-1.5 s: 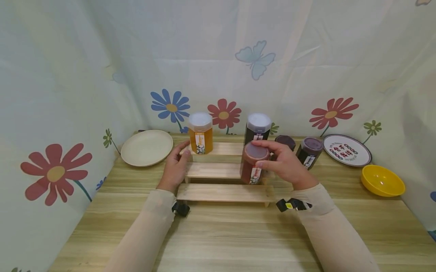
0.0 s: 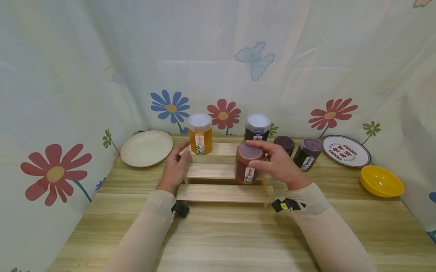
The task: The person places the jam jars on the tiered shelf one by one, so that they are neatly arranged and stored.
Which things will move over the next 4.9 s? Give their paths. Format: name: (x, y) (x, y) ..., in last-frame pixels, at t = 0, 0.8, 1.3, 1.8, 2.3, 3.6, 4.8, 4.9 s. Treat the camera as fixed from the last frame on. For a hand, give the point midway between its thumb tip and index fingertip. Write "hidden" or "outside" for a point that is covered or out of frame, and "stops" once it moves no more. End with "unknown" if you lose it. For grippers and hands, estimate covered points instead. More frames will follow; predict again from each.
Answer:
red jam jar: (248, 163) (244, 163) (240, 162) (234, 161) (231, 161) (227, 159) stops
right hand: (242, 152) (239, 152) (235, 152) (228, 150) (224, 149) (232, 149) (287, 134) (288, 134)

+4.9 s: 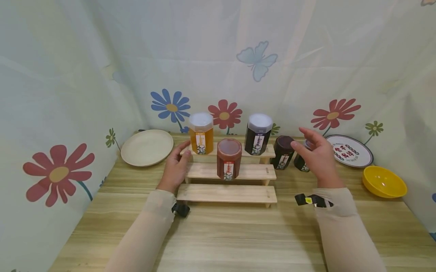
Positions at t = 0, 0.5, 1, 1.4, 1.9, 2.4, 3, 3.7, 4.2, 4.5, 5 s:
dark jam jar with dark purple lid: (283, 153) (283, 153) (283, 153) (283, 153) (283, 154) (284, 157) (285, 158) (285, 159) (293, 161) (298, 164) (295, 178)
right hand: (289, 134) (285, 139) (282, 141) (280, 143) (281, 145) (281, 147) (280, 150) (278, 147) (284, 147) (288, 151) (284, 166)

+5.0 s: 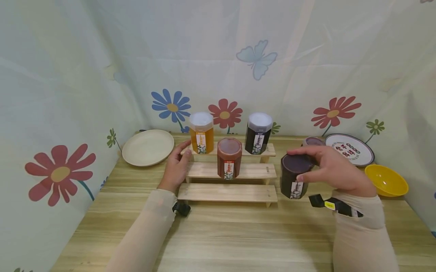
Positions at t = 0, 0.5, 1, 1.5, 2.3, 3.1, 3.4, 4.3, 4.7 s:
dark jam jar with dark purple lid: (296, 176) (280, 183) (270, 183) (268, 184) (253, 185) (239, 188) (234, 190) (221, 190) (213, 188)
right hand: (285, 165) (270, 174) (262, 175) (266, 174) (253, 175) (237, 179) (233, 180) (218, 180) (211, 178)

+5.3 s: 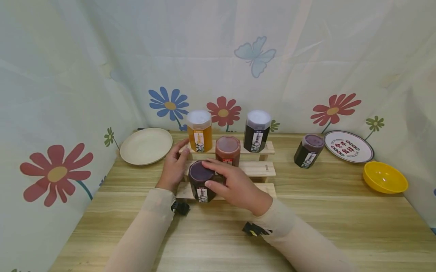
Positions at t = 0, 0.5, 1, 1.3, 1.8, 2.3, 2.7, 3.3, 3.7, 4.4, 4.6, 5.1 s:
right hand: (200, 171) (199, 169) (211, 170) (246, 151) (292, 131) (307, 132) (305, 136) (302, 140) (301, 140) (301, 141) (300, 141) (296, 146)

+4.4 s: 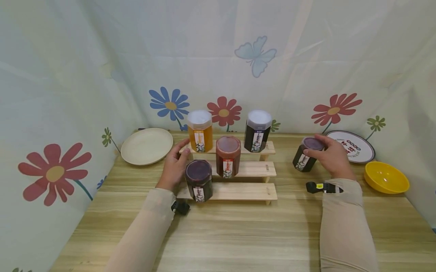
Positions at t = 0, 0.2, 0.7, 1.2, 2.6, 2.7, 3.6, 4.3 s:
dark jam jar with light purple lid: (308, 154) (307, 155) (306, 159) (295, 170) (268, 183) (268, 183) (259, 182) (257, 182)
right hand: (302, 141) (300, 141) (296, 146) (286, 157) (266, 170) (267, 170) (258, 170) (255, 171)

